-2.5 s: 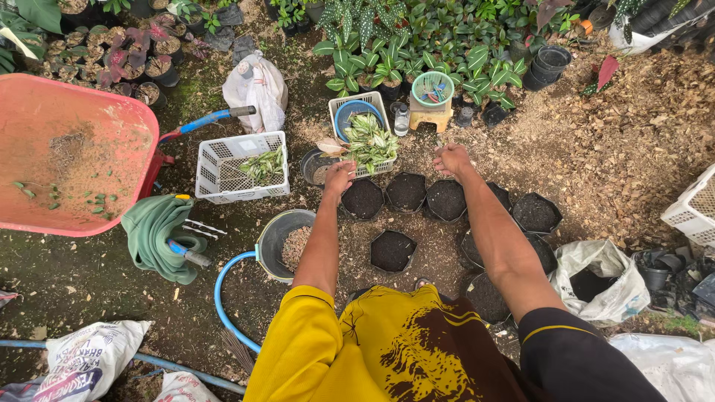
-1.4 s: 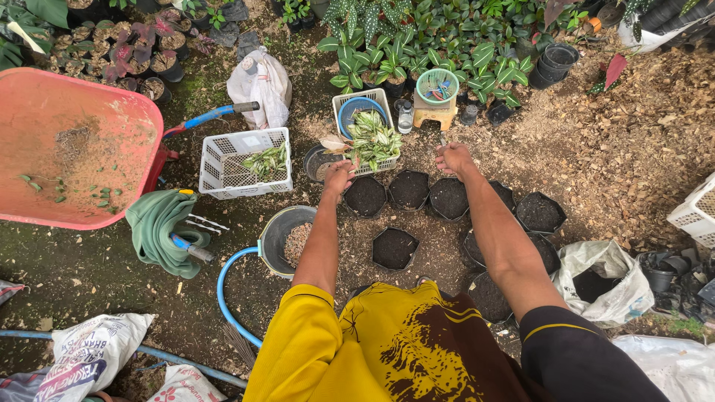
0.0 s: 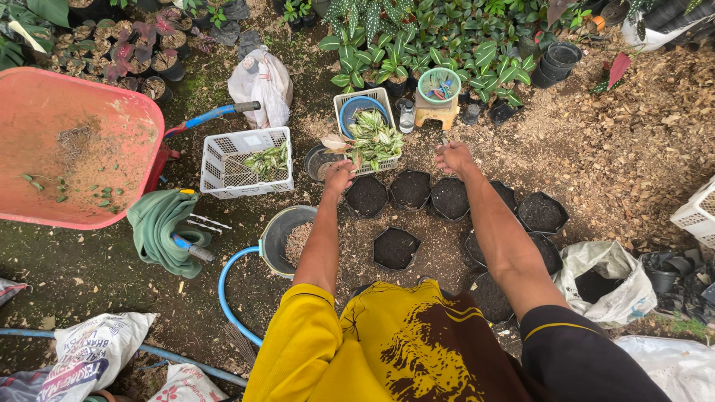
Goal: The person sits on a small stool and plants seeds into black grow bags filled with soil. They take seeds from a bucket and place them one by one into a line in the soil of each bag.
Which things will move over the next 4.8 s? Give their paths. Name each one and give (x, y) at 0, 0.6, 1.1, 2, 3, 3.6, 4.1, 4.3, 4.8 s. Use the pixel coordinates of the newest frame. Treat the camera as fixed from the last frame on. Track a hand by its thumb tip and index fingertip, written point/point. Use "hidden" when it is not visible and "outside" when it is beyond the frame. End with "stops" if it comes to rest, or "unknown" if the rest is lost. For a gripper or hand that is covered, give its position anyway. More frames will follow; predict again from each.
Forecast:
black grow bag of soil: (395, 249) (395, 249) (395, 249) (395, 249) (395, 249) (358, 206) stops
small pink plastic stool: hidden hidden (393, 278) (387, 306) (359, 259) stops
left hand: (352, 156)/(354, 156) (370, 167)/(373, 164) (360, 210)/(359, 204) (357, 237)/(354, 227) (327, 205)/(327, 201) (351, 225)/(341, 233) (346, 220)/(342, 223) (348, 217)/(343, 219) (353, 201)/(351, 198)
right hand: (432, 142)/(433, 148) (439, 143)/(436, 149) (412, 181)/(410, 186) (382, 301)/(375, 275) (374, 212)/(381, 208) (386, 210)/(396, 211) (394, 220)/(401, 221) (393, 214)/(402, 214) (369, 209)/(373, 202)

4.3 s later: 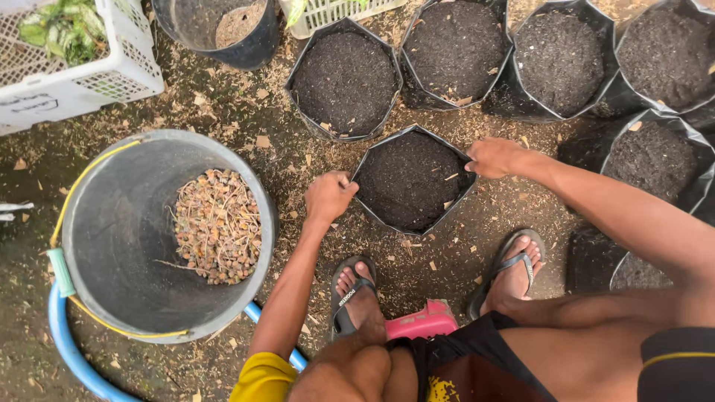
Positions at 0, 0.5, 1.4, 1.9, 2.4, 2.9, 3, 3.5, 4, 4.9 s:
left hand: (356, 186)/(344, 192) (366, 148)/(358, 139) (357, 185)/(338, 169) (365, 220)/(339, 188) (368, 219)/(344, 193) (382, 223)/(340, 199) (370, 212)/(331, 187) (361, 193)/(329, 164) (366, 206)/(345, 177) (361, 182)/(338, 164)
right hand: (462, 166)/(479, 164) (408, 165)/(414, 143) (374, 187)/(367, 164) (386, 230)/(372, 215) (389, 254)/(396, 212) (434, 156)/(448, 142) (452, 163)/(460, 163) (460, 199)/(468, 208) (372, 224)/(380, 206) (358, 249)/(357, 237)

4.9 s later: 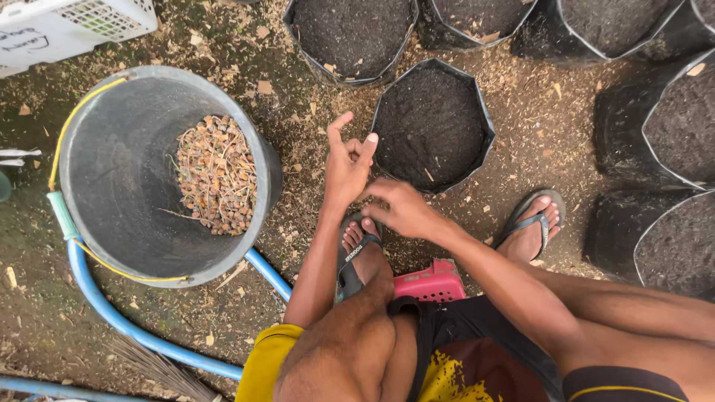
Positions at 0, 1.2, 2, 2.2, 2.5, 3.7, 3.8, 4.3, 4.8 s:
left hand: (370, 138)/(345, 117) (379, 140)/(353, 121) (373, 143)/(352, 125) (376, 148)/(355, 131) (379, 151)/(358, 135) (381, 151)/(353, 129) (380, 142)/(359, 123) (372, 118)/(365, 113) (353, 142)/(343, 137)
right hand: (366, 211)/(366, 198) (416, 107)/(414, 95) (395, 160)/(386, 148) (404, 154)/(396, 142) (420, 141)/(427, 112) (419, 134)/(438, 103) (426, 126)/(439, 108) (462, 115)/(467, 110) (465, 100)/(475, 89)

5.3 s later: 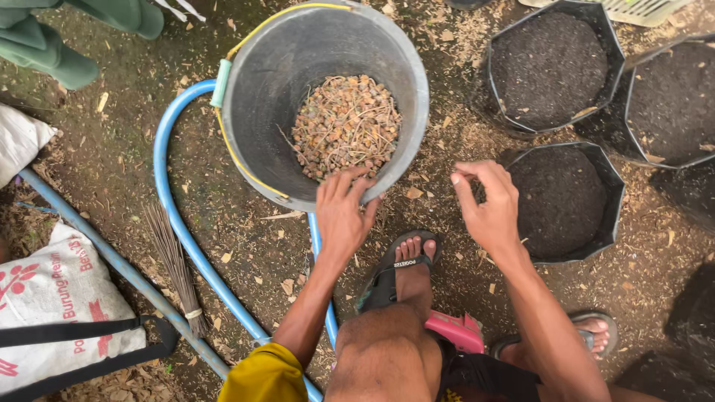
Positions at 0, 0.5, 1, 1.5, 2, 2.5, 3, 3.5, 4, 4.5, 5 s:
gray bucket with yellow handle: (324, 106) (345, 107) (347, 113) (347, 110) (351, 113) (343, 112) (340, 105) (335, 97) (341, 96) stops
handful of seeds with long sprouts: hidden hidden hidden hidden hidden (368, 156) (357, 116) (375, 111) (377, 114) (392, 104) (592, 169)
left hand: (379, 199)/(371, 182) (393, 201)/(384, 185) (394, 204)/(386, 189) (401, 210)/(393, 191) (404, 210)/(397, 193) (400, 199)/(393, 183) (394, 191)/(389, 174) (405, 183)/(395, 166) (427, 218)/(423, 212) (450, 217)/(451, 207) (492, 214)/(495, 207)
right hand: (456, 175)/(460, 167) (335, 143)/(328, 96) (348, 158)/(334, 110) (354, 181)/(342, 134) (364, 180)/(347, 145) (352, 144)/(350, 134) (338, 95)/(335, 89) (359, 82)/(361, 81) (356, 88)/(361, 86) (380, 76)/(380, 75) (604, 145)/(605, 135)

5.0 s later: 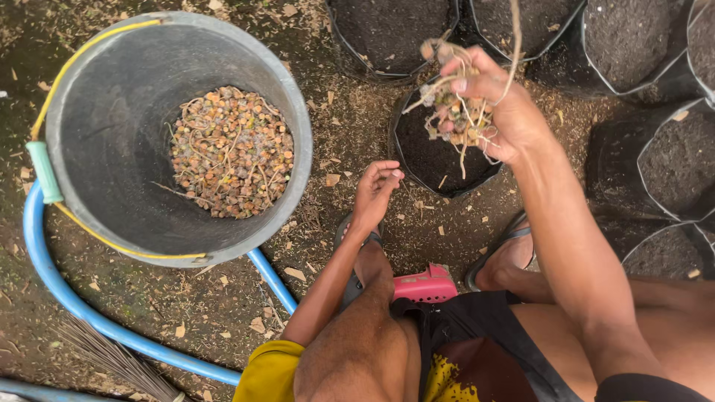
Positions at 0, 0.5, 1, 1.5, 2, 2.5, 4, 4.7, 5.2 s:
black grow bag of soil: (393, 28) (393, 28) (393, 28) (393, 28) (393, 28) (393, 19) (371, 36) stops
gray bucket with yellow handle: (177, 140) (177, 140) (177, 140) (177, 140) (177, 140) (177, 140) (250, 145) (243, 155) (244, 156)
handful of seeds with long sprouts: (456, 106) (452, 153) (472, 135) (417, 6) (369, 37) (372, 53) stops
left hand: (398, 174)/(397, 165) (395, 154)/(394, 145) (390, 142)/(386, 135) (377, 136)/(374, 130) (369, 141)/(368, 135) (363, 66)/(358, 86) (335, 232)/(347, 228) (333, 239)/(333, 224) (330, 227)/(335, 216)
right hand: (453, 84)/(451, 72) (438, 149)/(442, 138) (463, 130)/(461, 122) outside (388, 35)/(379, 23) (498, 91)/(503, 82) (236, 213)/(200, 174) (254, 227)/(226, 196) (262, 229)/(238, 201)

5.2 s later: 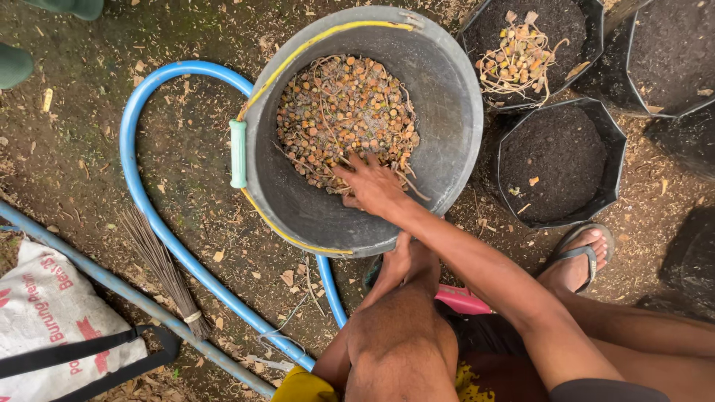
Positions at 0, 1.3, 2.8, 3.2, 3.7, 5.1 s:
gray bucket with yellow handle: (361, 132) (322, 109) stops
handful of sprouted seeds: (360, 162) (536, 50) (531, 74) stops
single orange seed: (534, 181) (534, 181) (578, 193) (590, 159) (581, 141) (580, 144)
left hand: (408, 227)/(414, 217) (455, 202)/(450, 181) (503, 184)/(494, 189) (490, 186)/(487, 189) (482, 188)/(481, 190) (483, 178)/(486, 183)
right hand: (347, 205)/(336, 171) (519, 63)/(529, 47) (565, 200)/(579, 197) (582, 164)/(589, 163) (573, 149)/(582, 142) (574, 152)/(582, 152)

